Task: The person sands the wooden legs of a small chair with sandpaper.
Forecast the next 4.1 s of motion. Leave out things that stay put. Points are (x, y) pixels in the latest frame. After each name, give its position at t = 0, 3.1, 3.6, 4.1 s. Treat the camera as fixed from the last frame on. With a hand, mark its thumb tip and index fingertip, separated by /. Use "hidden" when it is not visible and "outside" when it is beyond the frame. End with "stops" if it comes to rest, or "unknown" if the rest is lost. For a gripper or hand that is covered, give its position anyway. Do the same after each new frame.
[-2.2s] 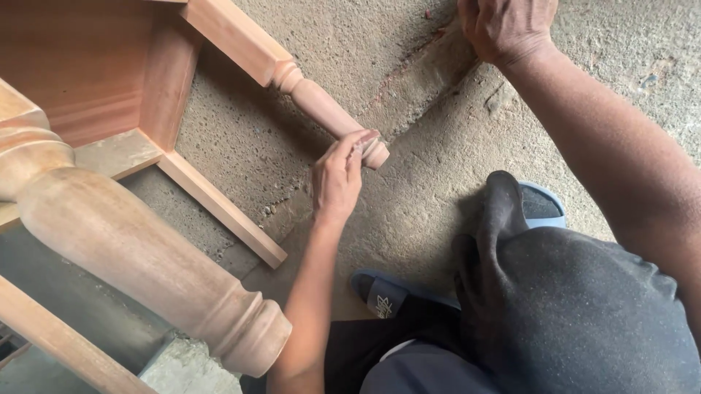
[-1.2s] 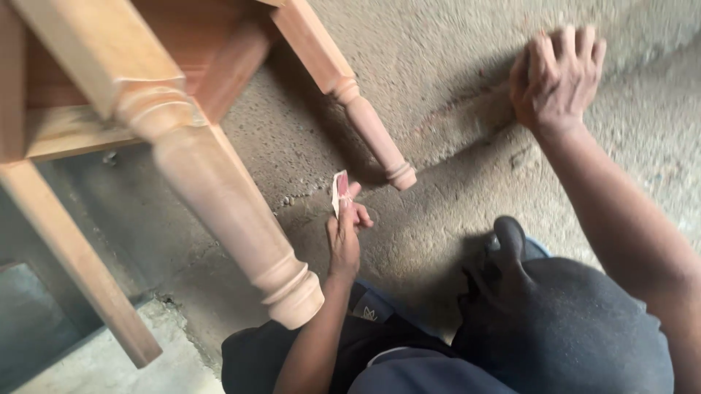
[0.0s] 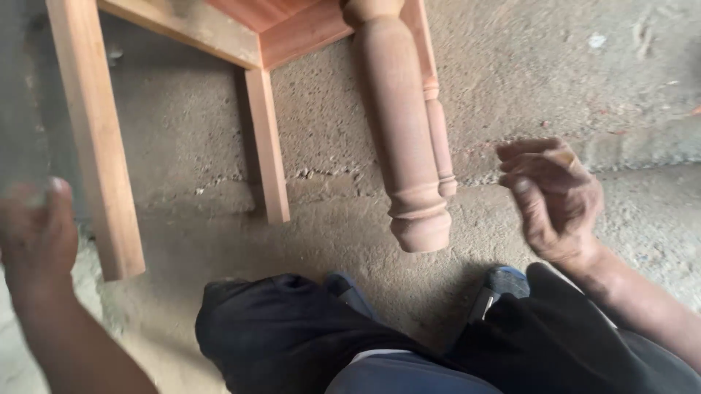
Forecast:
small wooden chair: (268, 22) hidden (343, 40) (341, 38)
piece of sandpaper: (556, 161) (647, 61) (639, 80) (638, 76)
right hand: (516, 162)/(506, 168) (650, 59)/(655, 78) (647, 70)/(651, 87) (642, 74)/(648, 76)

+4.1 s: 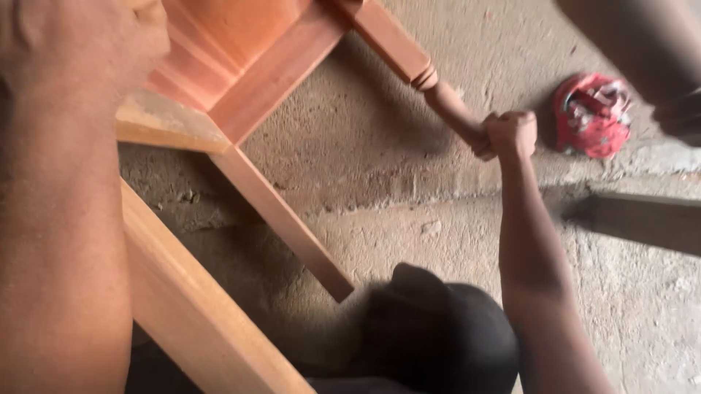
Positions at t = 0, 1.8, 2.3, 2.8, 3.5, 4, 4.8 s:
small wooden chair: (235, 49) hidden hidden (214, 55) (226, 62) (223, 57) (212, 38)
piece of sandpaper: (491, 126) (495, 143) (504, 142) (490, 132) (484, 149) (491, 129) (590, 93)
right hand: (493, 125)/(497, 127) (499, 135)/(506, 148) (500, 132)/(503, 144) (496, 125)/(497, 136) (478, 152)/(476, 164) (494, 130)/(498, 134) (639, 103)/(614, 85)

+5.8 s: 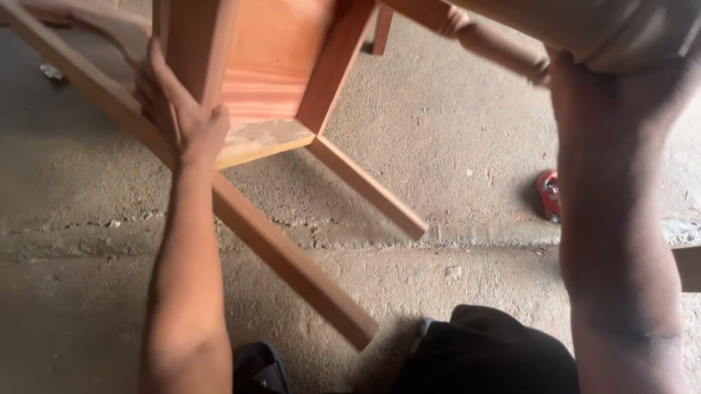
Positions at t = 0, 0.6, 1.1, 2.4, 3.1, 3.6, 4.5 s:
small wooden chair: (257, 77) (304, 51) (376, 58) (296, 37) (294, 30) (326, 12) (288, 31)
piece of sandpaper: (618, 157) (547, 196) (515, 214) (571, 39) (565, 49) (561, 65) (578, 70)
left hand: (214, 112)/(157, 42) (254, 182)/(182, 161) (204, 211)/(174, 190) outside/(405, 16) outside/(405, 12) outside/(407, 15) (423, 30)/(408, 34)
right hand: outside (570, 151)/(533, 152) (541, 200)/(516, 190) (572, 31)/(561, 60) (563, 42)/(555, 64) (572, 66)/(572, 79) (586, 58)/(570, 73)

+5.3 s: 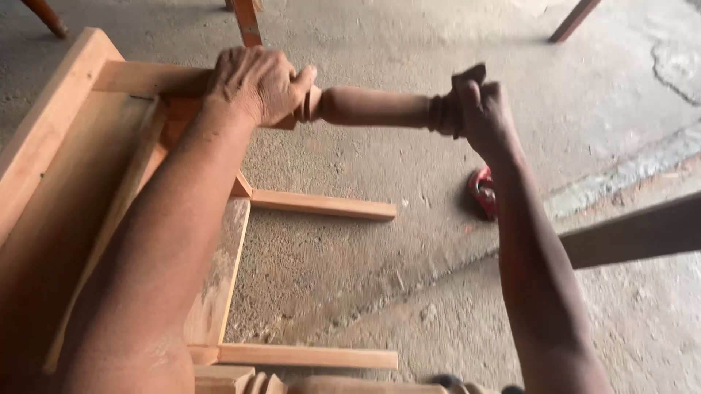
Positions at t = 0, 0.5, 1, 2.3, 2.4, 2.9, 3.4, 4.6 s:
small wooden chair: (131, 186) (136, 173) (131, 177) (132, 188) (131, 193) (144, 187) (146, 198) (134, 181)
piece of sandpaper: (468, 83) (464, 90) (444, 98) (447, 87) (448, 96) (447, 75) (448, 84) (481, 128)
left hand: (307, 65)/(275, 101) (305, 62)/(272, 97) (305, 65)/(273, 100) (305, 60)/(273, 95) (304, 64)/(275, 79) (308, 62)/(276, 91) (312, 62)/(280, 91) (308, 64)/(275, 94)
right hand: (466, 75)/(451, 105) (456, 91)/(456, 88) (436, 93)/(439, 88) (434, 86)/(446, 85) (441, 76)/(444, 103) (443, 65)/(445, 105) (442, 68)/(448, 103) (481, 130)/(487, 121)

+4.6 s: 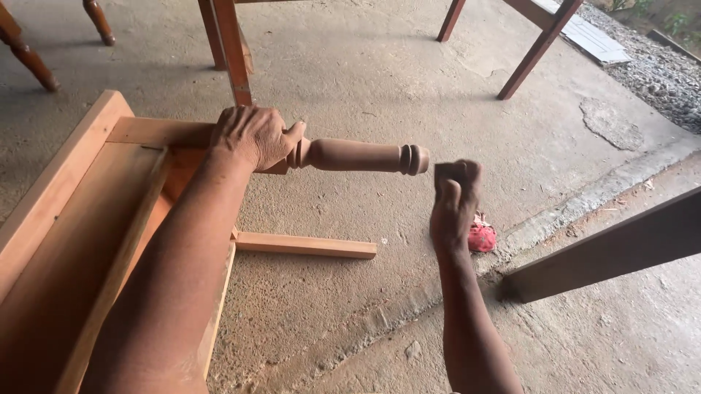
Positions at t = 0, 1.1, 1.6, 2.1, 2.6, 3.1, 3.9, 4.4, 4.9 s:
small wooden chair: (137, 224) (207, 241) (266, 213) (316, 189) (146, 219) (141, 230) (150, 229) (150, 232) (153, 236)
piece of sandpaper: (448, 175) (400, 150) (401, 117) (389, 131) (407, 210) (407, 179) (413, 141) (410, 144) (410, 134)
left hand: (302, 123)/(272, 148) (323, 148)/(304, 131) unknown
right hand: (448, 177)/(452, 169) (406, 160)/(406, 157) (395, 132)/(401, 143) (393, 137)/(401, 144) (422, 203)/(424, 194) (407, 159)/(413, 171) (409, 123)/(418, 145) (403, 130)/(412, 150) (406, 126)/(412, 148)

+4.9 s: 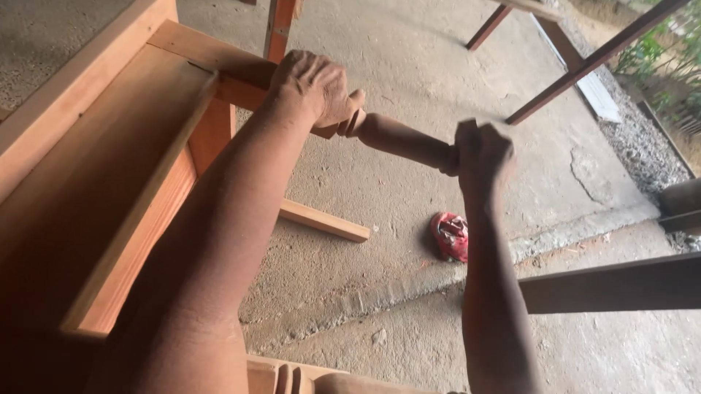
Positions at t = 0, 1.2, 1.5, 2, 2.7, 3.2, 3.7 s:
small wooden chair: (164, 164) (186, 129) (182, 128) (192, 125) (170, 137) (157, 152) (171, 164)
piece of sandpaper: (466, 136) (486, 128) (479, 191) (473, 160) (465, 170) (456, 164) (469, 136)
left hand: (359, 90)/(329, 74) (360, 90)/(326, 104) (356, 90)/(319, 110) (360, 89)/(322, 105) (354, 89)/(314, 107) (352, 87)/(318, 101) (347, 101)/(331, 86)
right hand: (466, 126)/(461, 150) (480, 122)/(480, 128) (488, 172)/(483, 166) (474, 161)/(471, 174) (466, 160)/(463, 182) (461, 137)/(468, 157) (467, 131)/(472, 154)

